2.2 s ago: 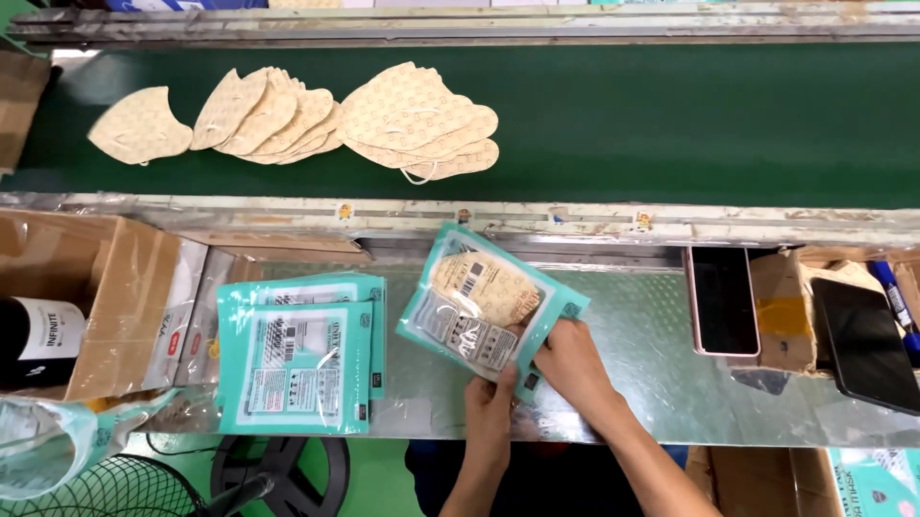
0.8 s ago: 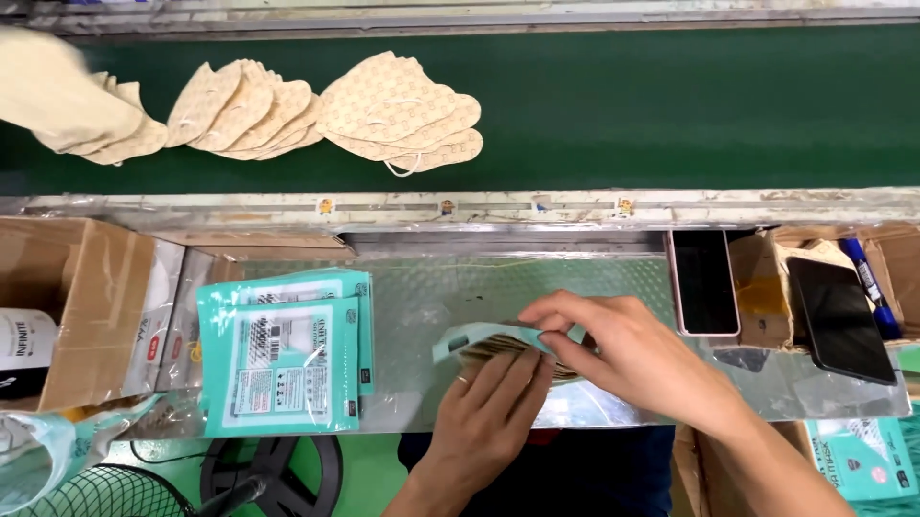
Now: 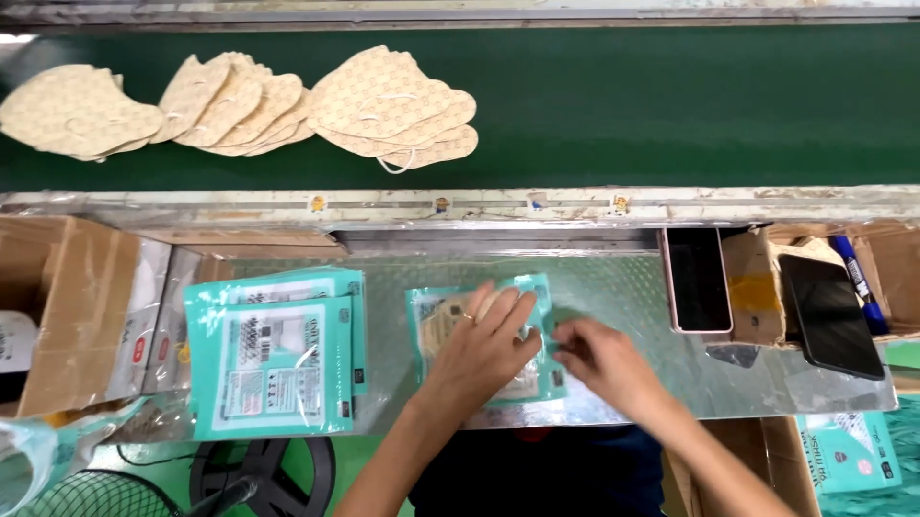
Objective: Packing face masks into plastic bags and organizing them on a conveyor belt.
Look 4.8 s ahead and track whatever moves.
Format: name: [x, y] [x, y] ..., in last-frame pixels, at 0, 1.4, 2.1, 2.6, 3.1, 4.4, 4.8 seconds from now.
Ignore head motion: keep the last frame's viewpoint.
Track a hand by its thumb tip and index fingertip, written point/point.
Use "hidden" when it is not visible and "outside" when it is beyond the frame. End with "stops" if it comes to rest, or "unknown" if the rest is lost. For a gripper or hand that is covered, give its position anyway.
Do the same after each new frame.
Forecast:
teal plastic bag filled with masks: [479, 339] [465, 330] [466, 313] [461, 316] [456, 319] [553, 350] [548, 353]
left hand: [522, 349]/[529, 337] [470, 414]/[471, 396] [463, 399]/[455, 407] [482, 405]/[463, 408] [515, 401]/[494, 362] [516, 349]/[521, 339] [523, 352]/[523, 346]
right hand: [563, 352]/[563, 331] [487, 379]/[473, 373] [472, 348]/[470, 338] [517, 373]/[507, 370] [513, 327]/[540, 291] [588, 354]/[578, 330] [558, 369]/[555, 340]

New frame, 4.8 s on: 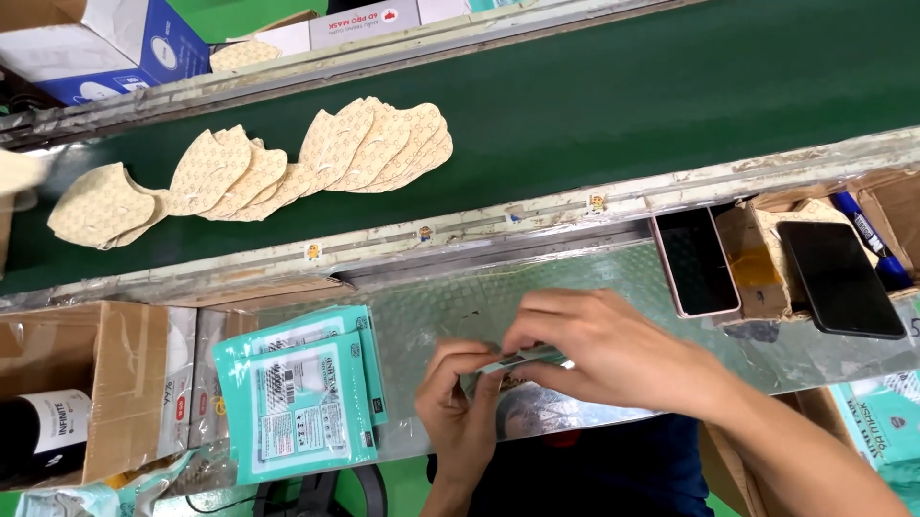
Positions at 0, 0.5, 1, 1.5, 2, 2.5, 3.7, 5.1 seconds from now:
teal plastic bag filled with masks: [520, 365] [517, 365] [521, 364] [523, 363] [526, 361] [526, 364] outside hidden
stack of beige face masks: [237, 175] [237, 175] [237, 175] [237, 175] [237, 175] [237, 175] [237, 175] [360, 153]
left hand: [501, 366]/[500, 360] [496, 366]/[494, 370] [482, 377]/[481, 379] [447, 375]/[447, 382] [436, 363]/[453, 358] [456, 353]/[461, 338] [440, 339]/[431, 326] [447, 345]/[419, 327]
right hand: [526, 380]/[521, 352] [537, 370]/[530, 342] [566, 362]/[546, 331] [593, 355]/[591, 330] [600, 330]/[599, 320] [616, 373]/[606, 348] outside [423, 181]/[427, 142]

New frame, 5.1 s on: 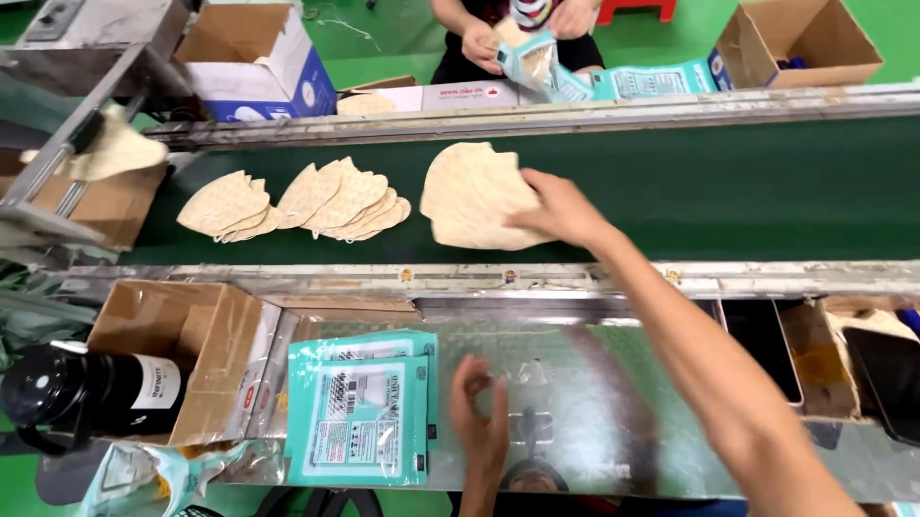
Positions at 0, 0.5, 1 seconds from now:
stack of beige face masks: [479, 197] [576, 393] [595, 395]
left hand: [501, 385]/[478, 363] [565, 442]/[523, 365] [572, 429]/[553, 383]
right hand: [508, 229]/[515, 196] [600, 428]/[574, 353] [594, 459]/[580, 351]

